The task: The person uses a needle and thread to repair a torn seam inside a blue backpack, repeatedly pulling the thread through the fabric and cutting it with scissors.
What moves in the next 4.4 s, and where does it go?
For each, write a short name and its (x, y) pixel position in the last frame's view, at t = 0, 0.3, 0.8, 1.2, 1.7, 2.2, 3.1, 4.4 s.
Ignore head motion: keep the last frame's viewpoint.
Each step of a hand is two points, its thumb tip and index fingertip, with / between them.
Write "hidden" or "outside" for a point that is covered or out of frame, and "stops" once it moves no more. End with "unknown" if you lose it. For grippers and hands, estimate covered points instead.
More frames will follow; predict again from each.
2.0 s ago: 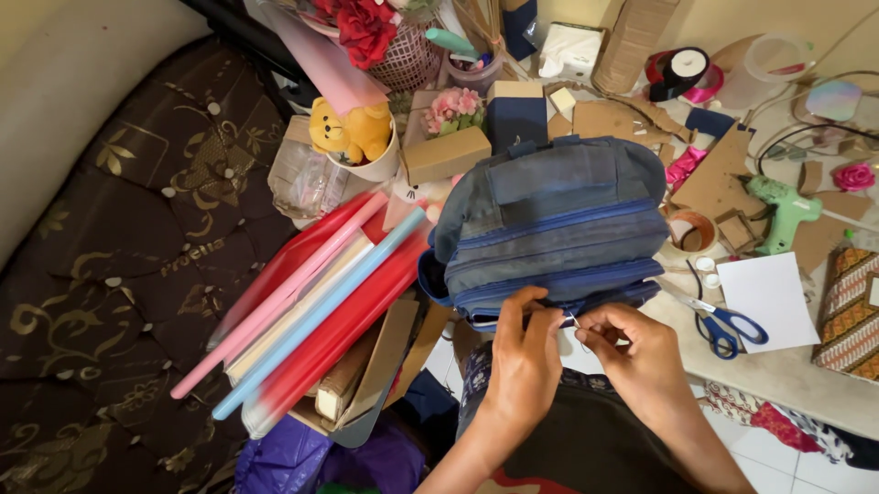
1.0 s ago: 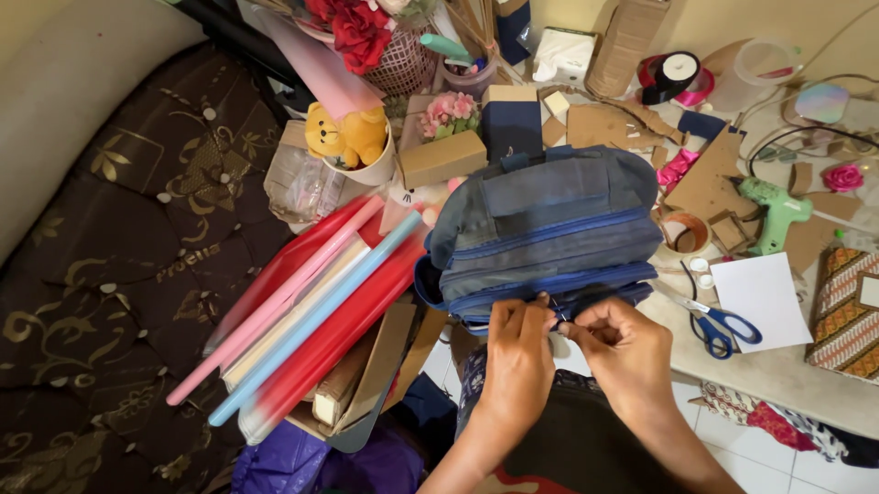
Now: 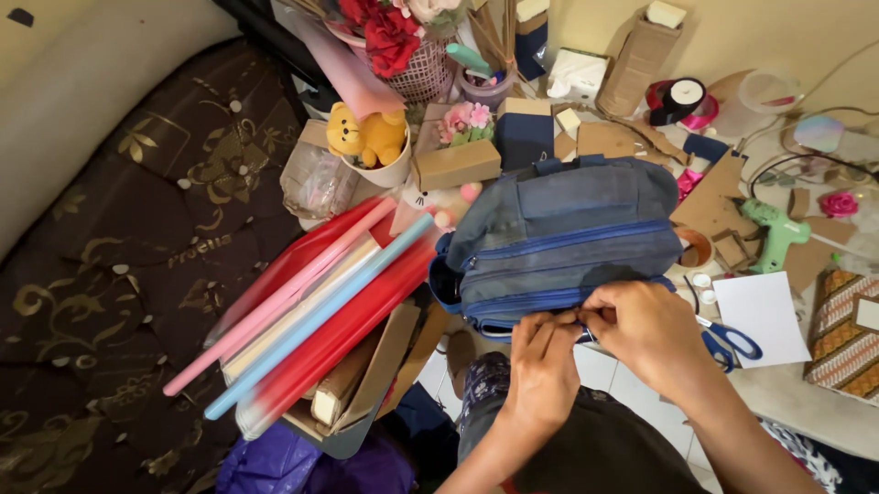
needle with dark thread: (578, 314) (575, 310) (568, 301) (575, 291) (576, 300) (570, 231) hidden (564, 334)
left hand: (567, 339)/(578, 326) (562, 335)/(569, 322) (565, 323)/(570, 314) (572, 325)/(576, 319) (571, 337)/(579, 327) (576, 336)/(583, 329) (602, 318)/(610, 323) outside
right hand: (584, 315)/(588, 311) (576, 316)/(584, 312) (569, 282)/(570, 278) (583, 306)/(587, 299) (585, 314)/(589, 312) (587, 236)/(583, 233) unknown

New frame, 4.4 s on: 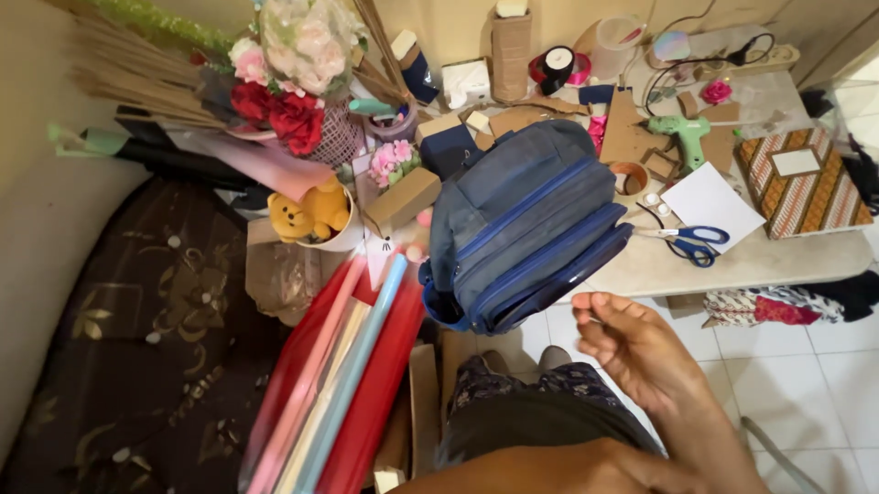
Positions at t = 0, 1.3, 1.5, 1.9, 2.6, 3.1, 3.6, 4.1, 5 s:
blue backpack: (525, 224) (525, 224) (525, 224) (525, 224) (539, 219) (537, 219) (537, 219) (542, 217) (545, 220)
needle with dark thread: (569, 303) (723, 262) (710, 267) (677, 280) (624, 300) (601, 298) (605, 306) (611, 303) (609, 282)
left hand: outside (541, 329)/(553, 341) (519, 369)/(527, 379) (496, 365)/(483, 354) (583, 284)/(577, 281) (577, 279)/(575, 272) (563, 267)/(562, 269) (568, 265)/(562, 271) (687, 347)/(672, 323)
right hand: (602, 299)/(577, 307) (752, 278)/(749, 256) (816, 247)/(822, 230) (815, 244)/(807, 247) (644, 309)/(631, 304) (610, 300)/(607, 295) (625, 308)/(615, 304) (627, 305)/(618, 304) (633, 272)/(625, 272)

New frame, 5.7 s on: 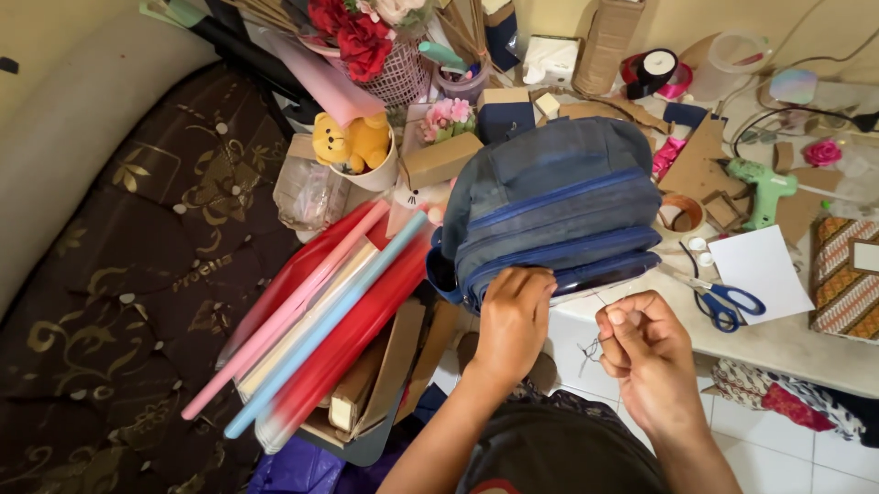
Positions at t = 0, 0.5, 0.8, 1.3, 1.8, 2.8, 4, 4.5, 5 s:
needle with dark thread: (603, 302) (605, 307) (608, 307) (603, 308) (607, 331) (621, 317) (527, 319) hidden hidden
left hand: (548, 288)/(550, 285) (563, 282)/(564, 271) (551, 272)/(556, 274) (555, 284)/(558, 282) (562, 283)/(560, 281) (548, 298)/(556, 291) (557, 309)/(553, 296) (554, 293)/(551, 288) (554, 285)/(552, 282)
right hand: (619, 313)/(615, 314) (618, 321)/(616, 323) (620, 323)/(618, 325) (613, 325)/(613, 329) (610, 344)/(611, 344) (636, 333)/(636, 331) (539, 327)/(536, 319) (500, 373)/(497, 367) (583, 415)/(583, 409)

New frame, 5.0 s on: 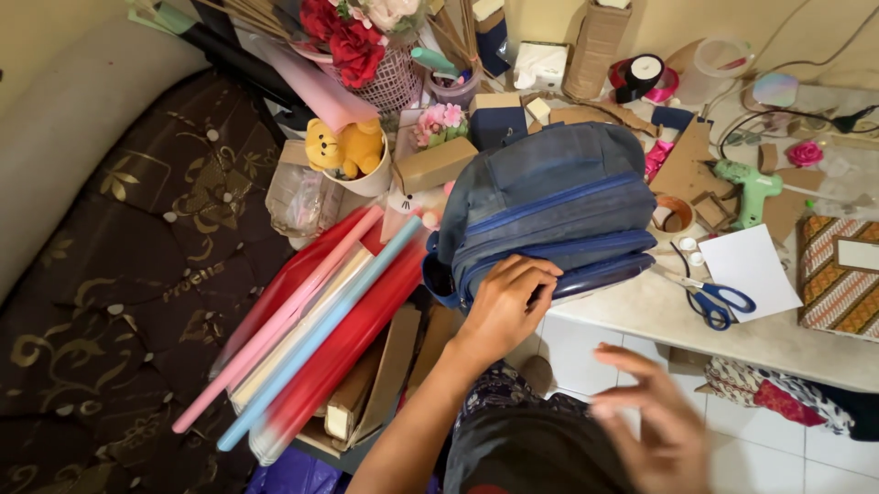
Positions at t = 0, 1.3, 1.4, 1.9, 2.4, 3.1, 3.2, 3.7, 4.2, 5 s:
needle with dark thread: hidden (573, 300) (573, 300) (571, 300) (565, 300) (567, 296) (567, 298) (571, 303) (572, 305) (570, 278)
left hand: (550, 287)/(548, 285) (557, 299)/(549, 295) (558, 301)/(550, 295) (556, 300)/(550, 296) (554, 300)/(547, 297) (551, 301)/(548, 295) (550, 301)/(548, 296) (549, 299)/(546, 293) (556, 302)/(553, 296) (557, 304)/(554, 299)
right hand: (584, 416)/(584, 411) (584, 317)/(576, 310) (582, 318)/(576, 310) (579, 313)/(573, 308) (569, 301)/(567, 302) (575, 308)/(572, 308) (575, 309)/(572, 308) (578, 308)/(574, 306) (580, 307)/(577, 300) (578, 285)/(578, 276)

